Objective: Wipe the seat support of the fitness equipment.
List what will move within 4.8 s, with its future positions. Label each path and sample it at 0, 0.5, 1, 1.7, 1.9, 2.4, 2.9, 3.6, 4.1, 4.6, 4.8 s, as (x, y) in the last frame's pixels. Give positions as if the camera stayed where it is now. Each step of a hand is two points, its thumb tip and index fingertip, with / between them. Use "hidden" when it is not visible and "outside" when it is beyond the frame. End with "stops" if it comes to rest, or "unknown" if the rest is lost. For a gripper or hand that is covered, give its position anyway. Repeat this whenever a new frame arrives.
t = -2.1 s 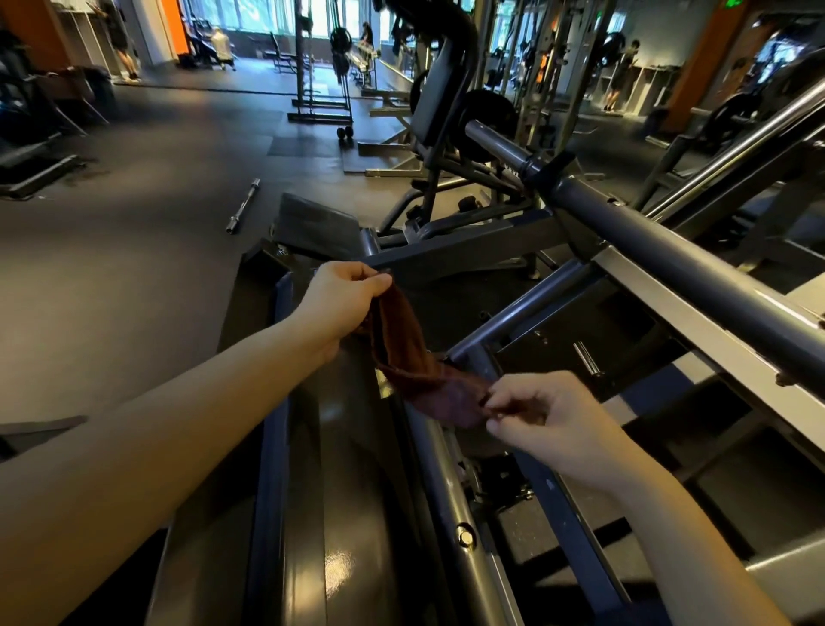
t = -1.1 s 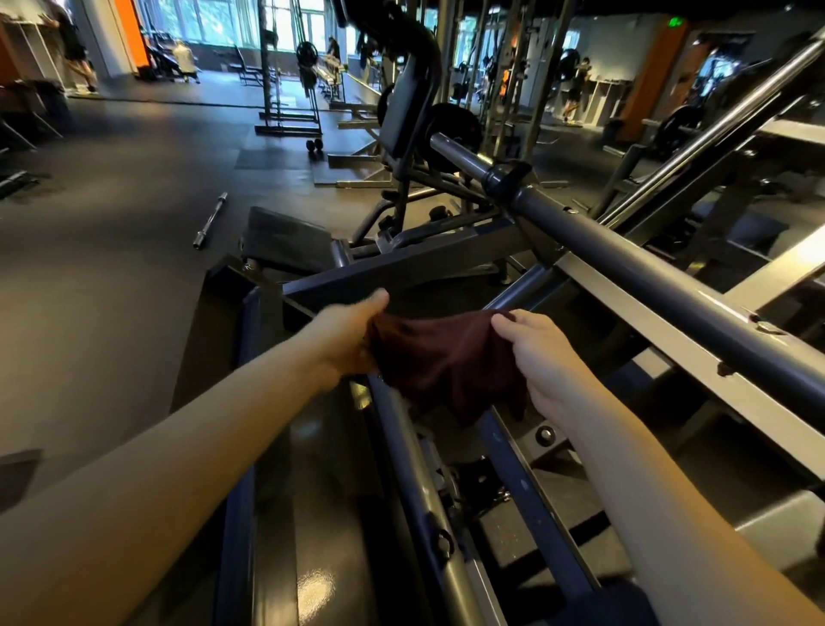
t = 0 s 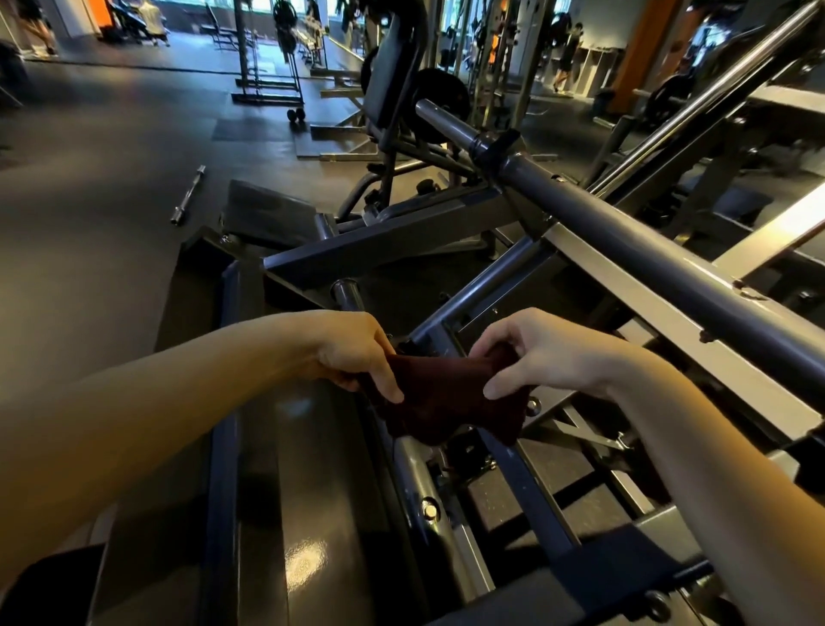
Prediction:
dark maroon cleaning cloth: (447, 398) (426, 371) (426, 380) (399, 354) (409, 378) (425, 469) (416, 453) (386, 365) (366, 327) (359, 325) (358, 320)
left hand: (396, 393)/(402, 384) (406, 350)/(407, 341) (405, 372)/(411, 362) (365, 358)/(383, 359) (368, 373)/(362, 356) (391, 391)/(367, 384) (391, 390)/(368, 381) (377, 394)/(371, 385) (387, 388)/(371, 382) (387, 387)/(365, 378) (386, 387)/(363, 377)
right hand: (484, 383)/(469, 362) (460, 347)/(454, 347) (441, 351)/(419, 336) (394, 367)/(395, 341) (417, 386)/(405, 366) (436, 479)/(415, 474) (425, 454)/(407, 451) (390, 368)/(379, 361) (371, 327)/(362, 322) (364, 326)/(353, 319) (364, 321)/(355, 311)

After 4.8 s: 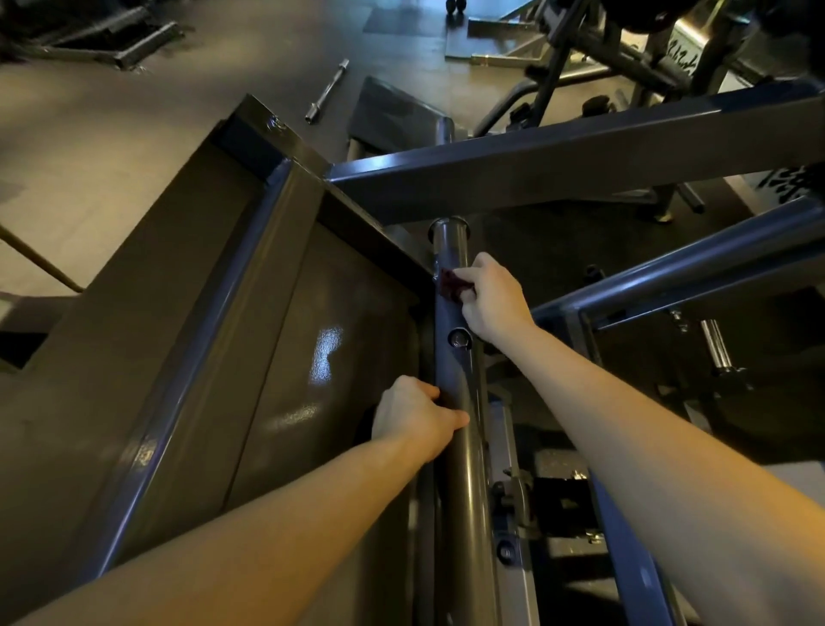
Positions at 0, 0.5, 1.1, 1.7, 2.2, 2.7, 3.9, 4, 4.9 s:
dark maroon cleaning cloth: (451, 285) (445, 267) (491, 358) (433, 308) (447, 354) (442, 566) outside outside (523, 351)
left hand: (464, 410)/(435, 376) (465, 412)/(436, 379) (449, 373)/(434, 357) (437, 321)/(438, 301) (452, 363)/(447, 356) (448, 562)/(442, 538) outside outside/(439, 618) (532, 329)/(526, 319)
right hand: (459, 289)/(450, 271) (456, 271)/(445, 253) (488, 354)/(487, 330) (487, 387)/(484, 370) (484, 407)/(472, 397) (473, 428)/(483, 388) (469, 444)/(485, 418) (470, 442)/(486, 416) (552, 321)/(529, 343)

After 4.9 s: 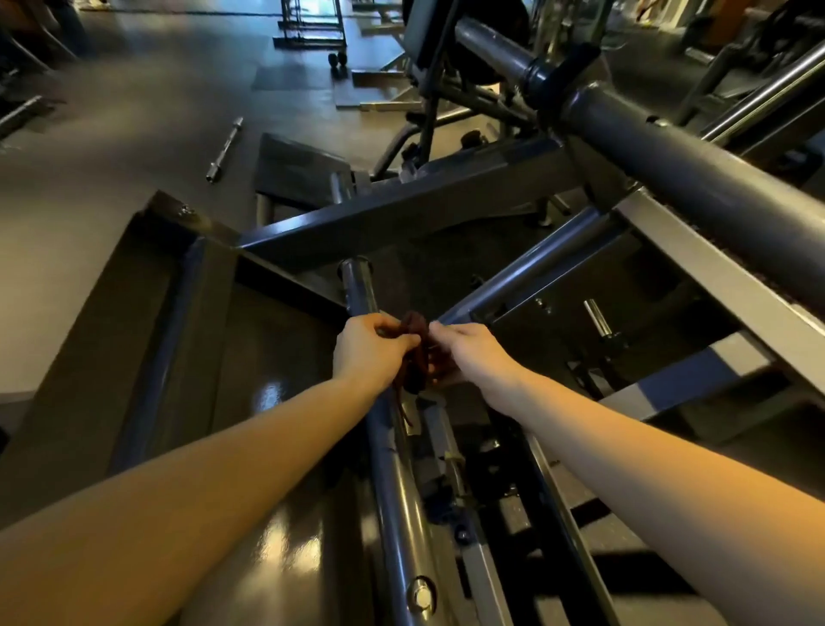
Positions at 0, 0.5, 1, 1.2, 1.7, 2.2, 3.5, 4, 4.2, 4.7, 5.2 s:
dark maroon cleaning cloth: (414, 348) (527, 347) (518, 392) (500, 349) (508, 372) (531, 413) (565, 483) (556, 473) (581, 509) (569, 497) (559, 479)
left hand: (416, 331)/(411, 325) (451, 363)/(452, 342) (412, 373)/(379, 320) (412, 372)/(379, 320) (414, 372)/(380, 318) (415, 371)/(379, 318) (414, 372)/(382, 319) (490, 403)/(498, 367) (494, 432)/(510, 397) (500, 445)/(514, 395) (509, 444)/(515, 394)
right hand: (429, 322)/(419, 342) (520, 339)/(527, 332) (510, 382)/(509, 379) (497, 346)/(493, 343) (500, 356)/(496, 355) (515, 384)/(518, 385) (544, 450)/(544, 444) (541, 450)/(541, 443) (556, 480)/(558, 473) (553, 468)/(554, 457) (542, 455)/(544, 449)

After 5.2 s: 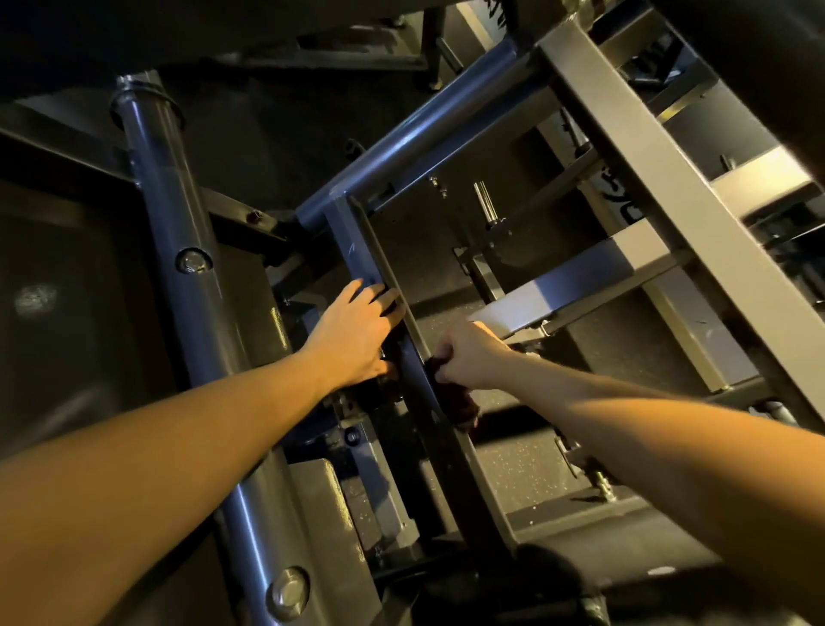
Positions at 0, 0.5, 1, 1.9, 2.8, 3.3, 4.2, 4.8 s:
dark maroon cleaning cloth: (454, 398) (455, 406) (468, 443) (489, 469) (415, 352) (391, 330) (386, 342) (390, 333)
left hand: (399, 364)/(405, 304) (398, 366)/(404, 303) (394, 370)/(404, 303) (397, 370)/(406, 302) (411, 345)/(404, 334) (410, 295)/(388, 315) (384, 338)/(389, 332) (385, 335)/(387, 323)
right hand: (436, 373)/(438, 367) (434, 379)/(436, 370) (441, 402)/(448, 391) (467, 436)/(463, 423) (415, 319)/(419, 309) (413, 284)/(401, 295) (401, 314)/(399, 301) (403, 294)/(404, 304)

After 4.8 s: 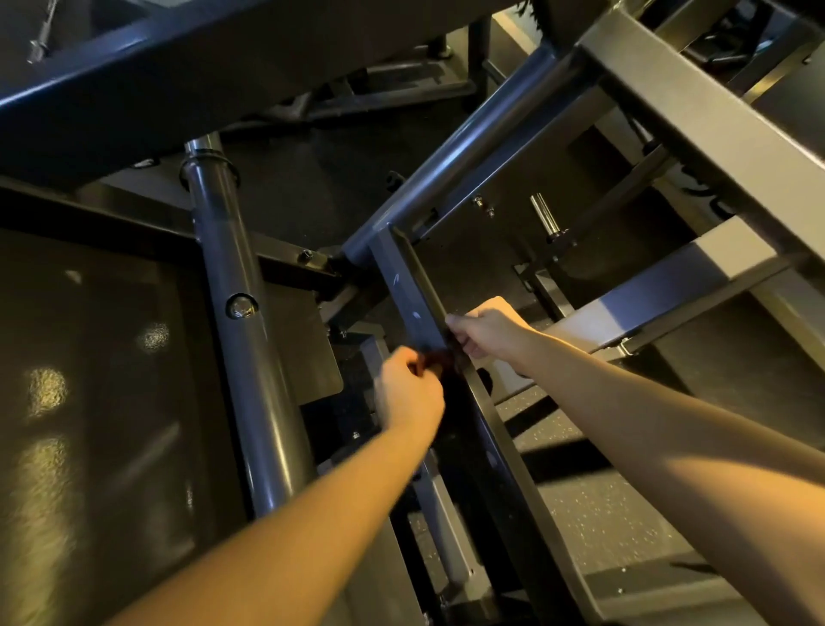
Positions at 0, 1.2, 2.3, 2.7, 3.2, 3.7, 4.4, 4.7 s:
dark maroon cleaning cloth: (436, 364) (422, 343) (405, 302) (421, 350) (427, 347) (452, 398) (501, 545) (477, 483)
left hand: (430, 366)/(432, 354) (419, 343)/(419, 333) (405, 301)/(405, 294) (421, 344)/(421, 339) (429, 346)/(428, 341) (449, 395)/(449, 385) (512, 547)/(511, 550) (482, 483)/(481, 485)
right hand: (448, 322)/(450, 331) (449, 336)/(442, 341) (446, 342)/(445, 352) (452, 334)/(443, 343) (461, 331)/(445, 340) (473, 381)/(462, 379) (472, 381)/(466, 363) (475, 379)/(466, 358)

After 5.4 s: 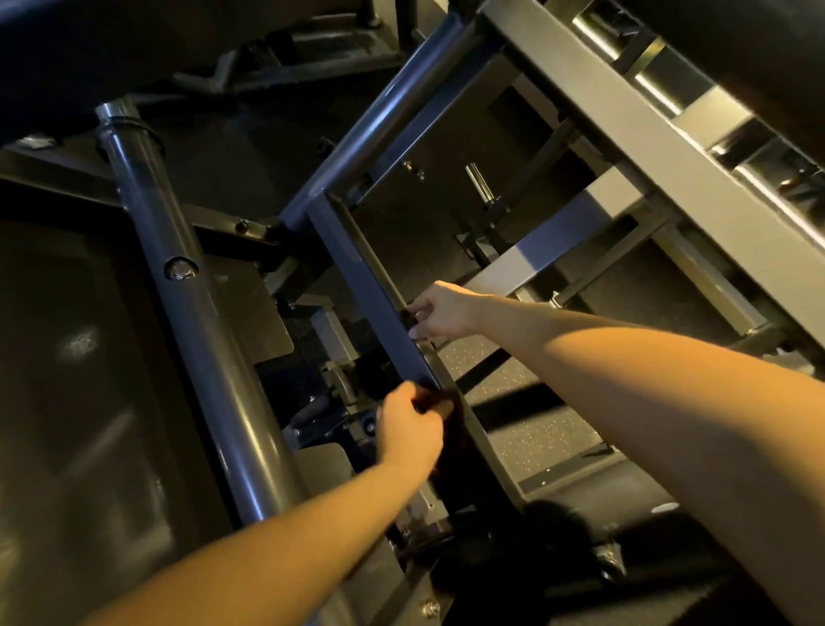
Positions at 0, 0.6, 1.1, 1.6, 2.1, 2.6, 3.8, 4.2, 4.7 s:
dark maroon cleaning cloth: (433, 407) (405, 410) (627, 532) hidden hidden outside (501, 502) (517, 519) (522, 500)
left hand: (441, 402)/(437, 392) (413, 391)/(400, 384) (632, 461)/(660, 425) unknown
right hand: (412, 333)/(403, 319) (415, 242)/(414, 243) unknown

